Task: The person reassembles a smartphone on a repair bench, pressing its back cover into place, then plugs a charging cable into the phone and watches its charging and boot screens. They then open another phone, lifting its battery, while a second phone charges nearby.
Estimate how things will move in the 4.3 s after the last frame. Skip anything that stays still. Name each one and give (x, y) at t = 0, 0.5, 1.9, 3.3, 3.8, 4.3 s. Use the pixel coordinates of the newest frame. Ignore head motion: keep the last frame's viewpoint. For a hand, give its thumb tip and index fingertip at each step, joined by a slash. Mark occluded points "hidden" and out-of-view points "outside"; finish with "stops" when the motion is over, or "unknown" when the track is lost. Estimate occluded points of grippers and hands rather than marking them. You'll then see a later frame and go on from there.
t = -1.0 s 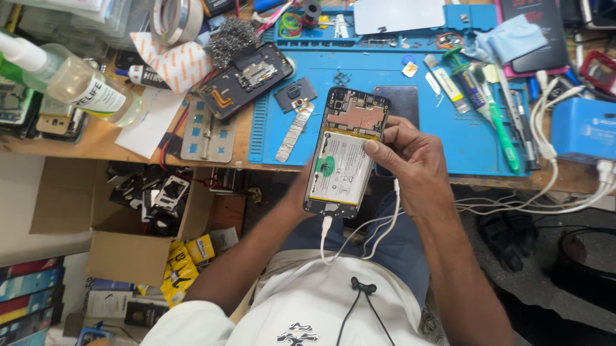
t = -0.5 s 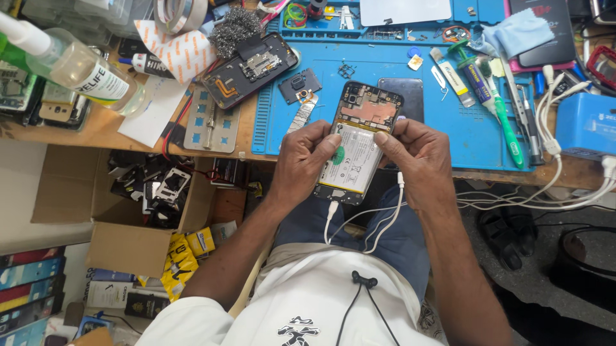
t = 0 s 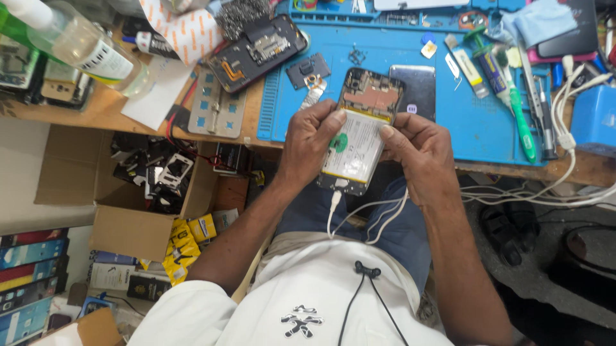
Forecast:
black Vivo smartphone with exposed battery: (359, 132) (370, 125) (364, 132) (361, 132) (370, 142) (364, 146)
white charging cable: (329, 219) (341, 218) (341, 221) (344, 218) (340, 226) (335, 228)
left hand: (344, 113)/(343, 131) (339, 112)/(357, 122) (341, 112)/(347, 128) (347, 116)/(351, 126) (344, 121)/(355, 131) (350, 119)/(351, 137)

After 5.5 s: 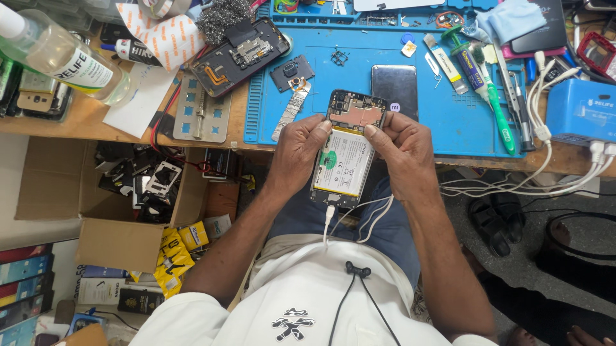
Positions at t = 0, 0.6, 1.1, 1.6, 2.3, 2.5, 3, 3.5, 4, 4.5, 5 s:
black Vivo smartphone with exposed battery: (347, 148) (359, 135) (487, 113) (480, 111) (464, 107) (456, 105) (501, 87) (520, 74) (522, 77) (525, 74) (525, 72)
white charging cable: (325, 233) (349, 222) (417, 210) (417, 203) (432, 204) (426, 204) (449, 184) (455, 172) (459, 174) stops
left hand: (327, 124)/(337, 141) (322, 143)/(330, 122) unknown
right hand: (369, 129)/(361, 121) (342, 186)/(364, 124) (476, 167)/(482, 107) (478, 159)/(478, 104) (494, 149)/(447, 103) (486, 151)/(441, 106) (531, 130)/(493, 80) (543, 113)/(505, 71) (541, 119)/(510, 80) (546, 115)/(521, 69) (547, 108)/(509, 72)

